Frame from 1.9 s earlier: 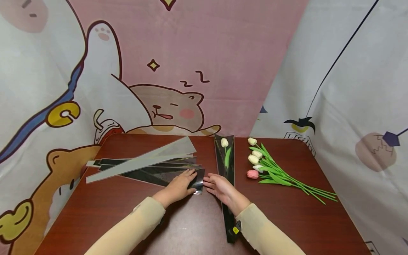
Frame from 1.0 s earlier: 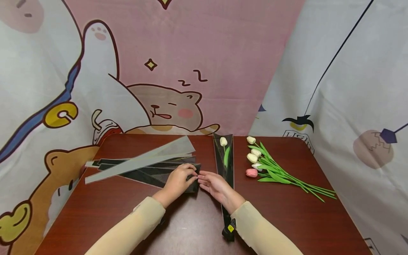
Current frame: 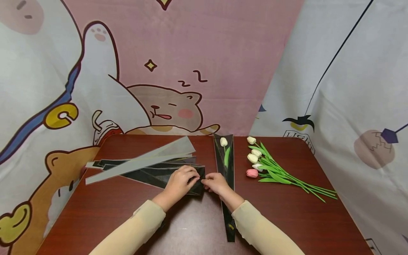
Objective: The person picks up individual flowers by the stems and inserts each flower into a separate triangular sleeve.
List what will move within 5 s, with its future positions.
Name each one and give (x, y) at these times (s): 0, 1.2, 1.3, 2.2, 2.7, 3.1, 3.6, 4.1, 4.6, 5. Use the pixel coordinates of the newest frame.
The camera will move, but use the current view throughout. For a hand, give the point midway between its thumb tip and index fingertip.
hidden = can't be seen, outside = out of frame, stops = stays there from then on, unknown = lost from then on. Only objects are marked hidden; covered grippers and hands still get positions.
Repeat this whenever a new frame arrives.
white tulip with green stem: (281, 175) (281, 175) (281, 175) (281, 175) (281, 175) (281, 174) (281, 167) (276, 152) (286, 146) (286, 150)
left hand: (201, 179) (199, 175) (199, 175) (195, 174) stops
right hand: (204, 182) (204, 182) (203, 182) (285, 173) (295, 179) (295, 179) (291, 172) (284, 161) (282, 156) (277, 157)

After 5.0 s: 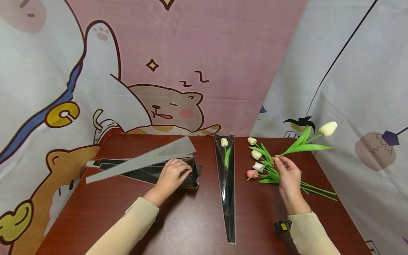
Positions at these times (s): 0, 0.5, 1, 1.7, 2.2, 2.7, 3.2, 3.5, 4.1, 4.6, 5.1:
white tulip with green stem: (288, 152) (268, 160) (248, 161) (234, 162) (232, 162) (232, 161) (224, 163) (224, 163) (224, 161) stops
left hand: (194, 171) (194, 170) (196, 169) (199, 169) (200, 168) (201, 168) (204, 165) stops
right hand: (278, 158) (260, 162) (239, 163) (226, 166) (224, 165) (224, 165) (215, 166) stops

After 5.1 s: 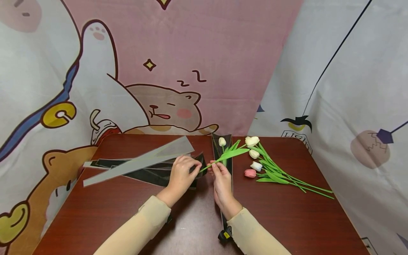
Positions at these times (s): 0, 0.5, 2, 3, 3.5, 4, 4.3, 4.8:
white tulip with green stem: (219, 159) (215, 160) (211, 166) (212, 172) (209, 170) (208, 170) (209, 167) (206, 167)
right hand: (213, 163) (209, 164) (208, 164) (232, 158) (233, 162) (231, 160) (233, 158) (229, 160)

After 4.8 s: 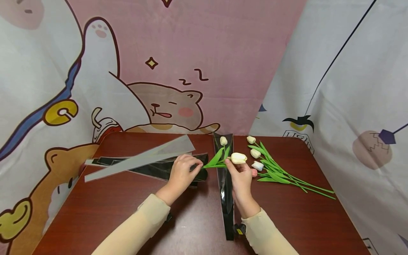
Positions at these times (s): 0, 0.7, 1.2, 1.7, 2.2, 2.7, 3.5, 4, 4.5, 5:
white tulip with green stem: (207, 166) (202, 167) (200, 168) (197, 169) (192, 169) (190, 168) (187, 169) (179, 169) (181, 170) (176, 169)
right hand: (231, 159) (223, 161) (221, 163) (218, 165) (213, 166) (218, 166) (220, 174) (212, 174) (217, 178) (210, 176)

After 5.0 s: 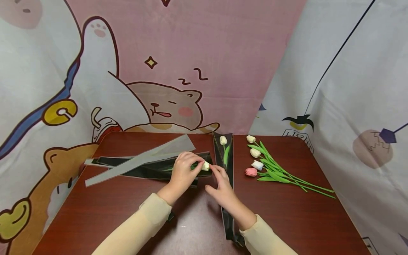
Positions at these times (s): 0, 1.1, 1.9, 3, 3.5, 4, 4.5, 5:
white tulip with green stem: (176, 169) (176, 170) (179, 167) (198, 155) (208, 152) (213, 156) (214, 164) (214, 163)
black triangular flower sleeve: (164, 169) (165, 170) (168, 169) (193, 163) (204, 167) (212, 176) (216, 187) (216, 186)
left hand: (207, 162) (207, 162) (186, 151) (194, 145) (198, 144) (204, 153) (205, 164) (206, 162)
right hand: (210, 175) (207, 179) (212, 177) (211, 158) (218, 153) (221, 156) (222, 163) (222, 161)

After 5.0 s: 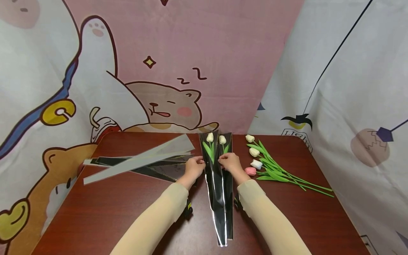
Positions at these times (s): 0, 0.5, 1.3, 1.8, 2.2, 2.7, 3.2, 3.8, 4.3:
left hand: (205, 161) (205, 161) (194, 161) (192, 173) (193, 174) (197, 173) (199, 170) stops
right hand: (221, 160) (222, 160) (220, 159) (208, 172) (204, 173) (203, 171) (202, 168) stops

